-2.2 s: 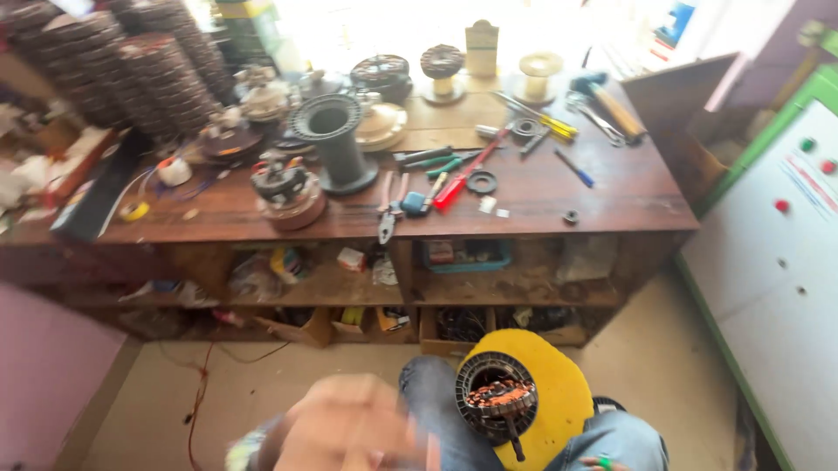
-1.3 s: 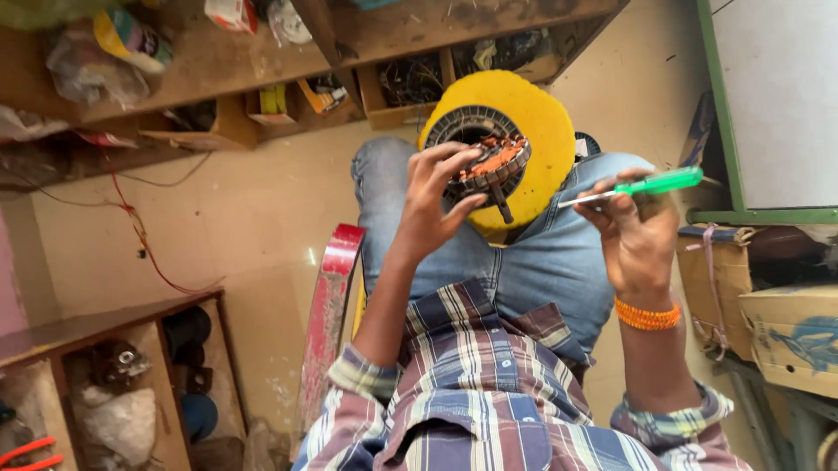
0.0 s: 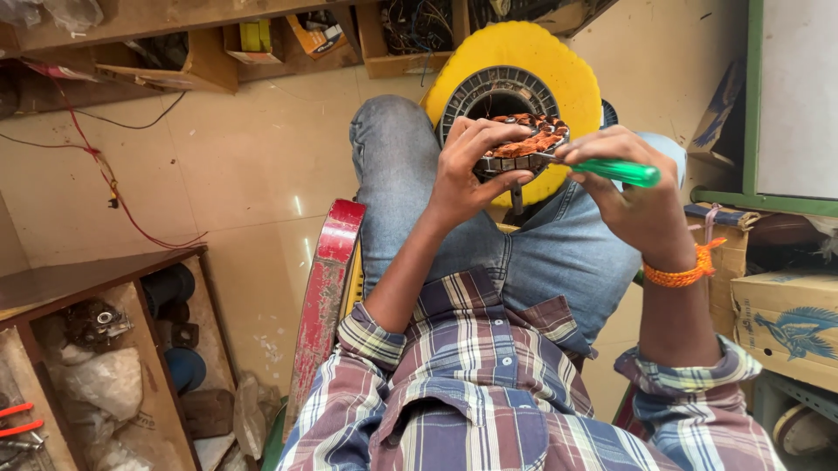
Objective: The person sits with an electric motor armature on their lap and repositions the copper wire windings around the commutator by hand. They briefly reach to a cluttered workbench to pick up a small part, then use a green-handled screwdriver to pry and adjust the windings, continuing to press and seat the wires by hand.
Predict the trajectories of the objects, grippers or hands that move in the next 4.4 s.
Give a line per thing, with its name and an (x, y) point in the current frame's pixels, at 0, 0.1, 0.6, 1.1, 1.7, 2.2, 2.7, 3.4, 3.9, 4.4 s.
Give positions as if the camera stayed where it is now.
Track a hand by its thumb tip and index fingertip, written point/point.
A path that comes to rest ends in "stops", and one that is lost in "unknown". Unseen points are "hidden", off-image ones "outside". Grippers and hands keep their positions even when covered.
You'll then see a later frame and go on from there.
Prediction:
green-handled screwdriver: (600, 167) (591, 163) (572, 147) (574, 151) (587, 155) (603, 137) (607, 184) (604, 171) (572, 209) (591, 188)
right hand: (568, 172)/(576, 157) (563, 176)/(570, 154) (547, 150)/(545, 136) (544, 148)/(541, 140) (547, 147)/(551, 139) (555, 140)/(564, 129) (563, 171)/(571, 169) (561, 165)/(573, 156) (537, 180)/(545, 176) (550, 174)/(552, 170)

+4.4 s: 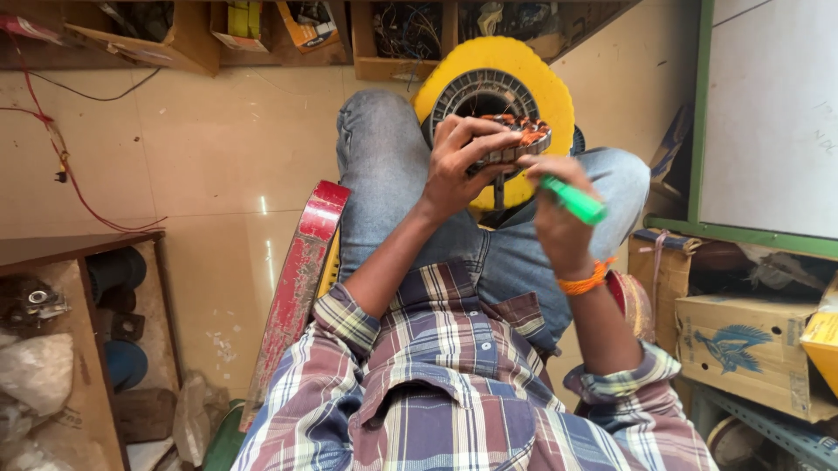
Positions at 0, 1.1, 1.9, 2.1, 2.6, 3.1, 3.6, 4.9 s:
copper-wound motor armature: (505, 140) (500, 143) (495, 145) (494, 147) (494, 144) (500, 142) (501, 142) (500, 117)
green-handled screwdriver: (563, 192) (577, 162) (544, 160) (529, 133) (550, 146) (568, 201) (553, 196) (590, 97)
left hand: (508, 169)/(512, 136) (500, 170)/(503, 134) (505, 174)/(505, 141) (504, 173)/(502, 140) (502, 171)/(505, 137) (497, 171)/(507, 142) (495, 172)/(505, 141) (512, 133)/(516, 96)
right hand: (527, 177)/(529, 172) (542, 153)/(546, 147) (517, 156)/(513, 144) (516, 147)/(509, 128) (525, 149)/(527, 140) (536, 183)/(541, 181) (523, 180)/(525, 174) (550, 104)/(558, 92)

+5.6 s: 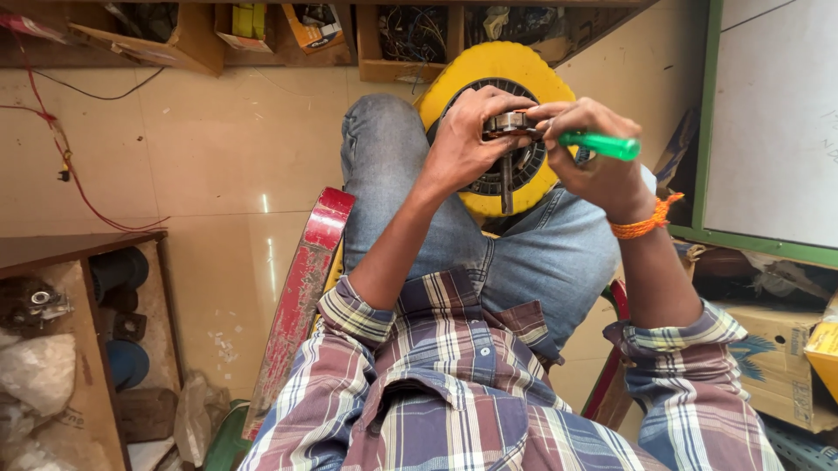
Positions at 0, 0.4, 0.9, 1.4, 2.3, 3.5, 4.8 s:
copper-wound motor armature: (508, 126) (507, 131) (505, 147) (503, 145) (498, 147) (495, 144) (489, 147)
green-handled screwdriver: (584, 141) (614, 153) (598, 181) (576, 197) (578, 193) (588, 182) (671, 138)
left hand: (525, 142)/(526, 105) (515, 149)/(519, 114) (501, 176)/(506, 131) (498, 175)/(502, 136) (501, 164)/(515, 130) (492, 169)/(492, 128) (437, 140)/(426, 102)
right hand: (543, 139)/(551, 134) (567, 145)/(577, 142) (558, 175)/(569, 168) (534, 181)/(543, 178) (544, 176)/(547, 174) (549, 173)/(556, 168) (622, 116)/(622, 121)

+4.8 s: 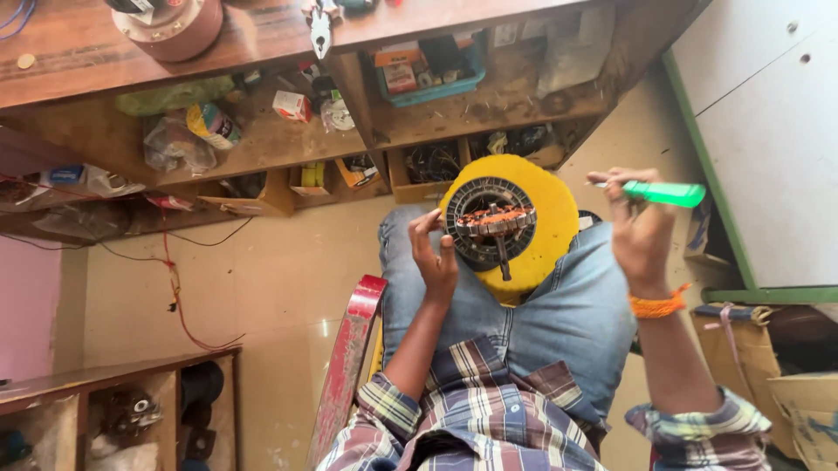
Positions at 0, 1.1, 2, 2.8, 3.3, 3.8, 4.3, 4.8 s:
green-handled screwdriver: (648, 191) outside outside outside outside outside outside hidden
metal scissors: hidden outside outside outside (671, 4) (678, 86) (598, 215) (528, 229)
small white insulation paper piece: hidden (501, 19) (480, 93) (459, 40) (447, 8) (426, 129) (518, 177) (504, 185)
left hand: (453, 224)/(442, 200) (448, 224)/(462, 227) (474, 105)/(475, 102) (446, 27)/outside outside (421, 128)/(424, 117) (509, 171)/(515, 167) (499, 177)/(501, 173)
right hand: (605, 184)/(607, 187) (503, 48)/(498, 4) (586, 105)/(589, 100) outside (664, 33)/outside (648, 105)/(639, 79) (570, 268)/(558, 247) (524, 293)/(503, 264)

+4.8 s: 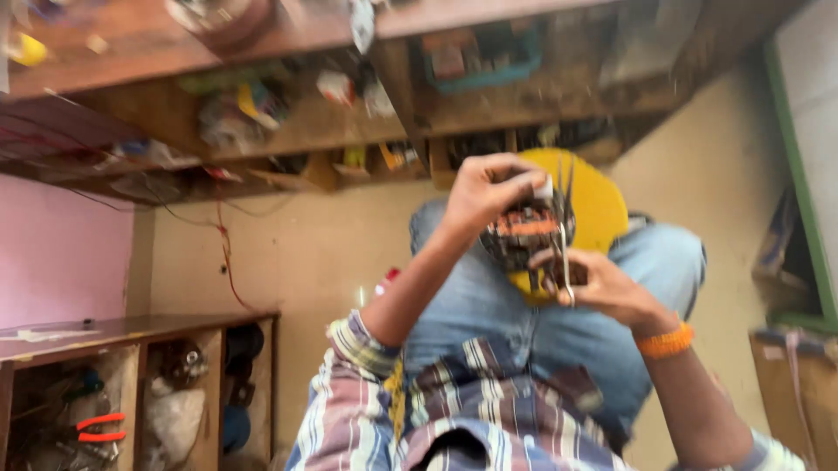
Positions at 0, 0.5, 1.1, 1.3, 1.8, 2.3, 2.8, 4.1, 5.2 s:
metal scissors: (563, 235) (550, 246) (543, 241) (541, 239) (541, 242) (547, 243) (547, 241) (610, 192) (557, 248)
small white insulation paper piece: (542, 188) (535, 183) (527, 187) (523, 184) (525, 186) (533, 191) (531, 191) (553, 176) (546, 196)
left hand: (537, 180)/(540, 175) (531, 176)/(532, 176) (525, 179)/(525, 180) (521, 178)/(522, 178) (521, 178)/(523, 179) (529, 184)/(528, 184) (529, 183)/(526, 184) (547, 170)/(558, 157) (540, 192)/(545, 189)
right hand: (551, 302)/(533, 268) (545, 310)/(526, 278) (544, 305)/(528, 284) (541, 304)/(529, 287) (539, 308)/(522, 275) (543, 312)/(524, 277) (546, 307)/(528, 279) (574, 248)/(565, 223) (549, 321)/(531, 278)

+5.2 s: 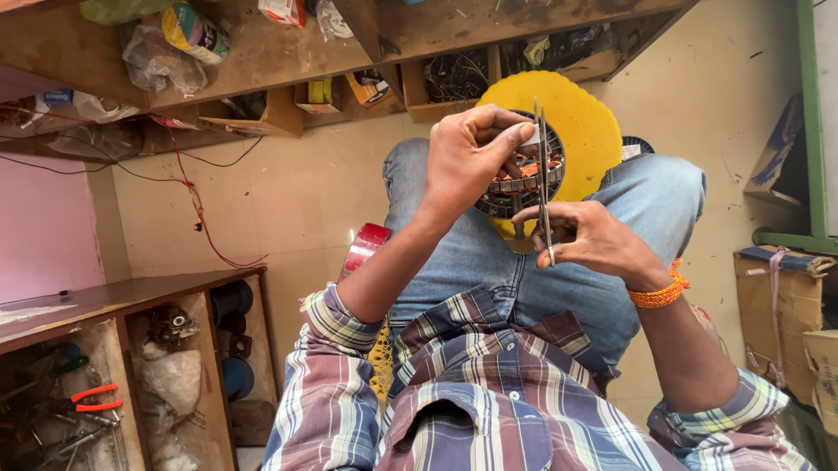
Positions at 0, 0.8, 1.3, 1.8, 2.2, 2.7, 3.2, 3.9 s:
metal scissors: (543, 190) (581, 148) outside hidden hidden hidden hidden hidden
small white insulation paper piece: (530, 133) (515, 110) (500, 100) (505, 106) (534, 229) (530, 273) (517, 259) (531, 246)
left hand: (524, 129)/(529, 125) (511, 102)/(519, 92) (489, 101)/(493, 97) (498, 111)/(498, 109) (521, 228)/(523, 223) (521, 275)/(524, 273) (510, 264)/(506, 258) (521, 249)/(519, 239)
right hand: (535, 266)/(517, 222) (556, 220)/(545, 197) outside unknown

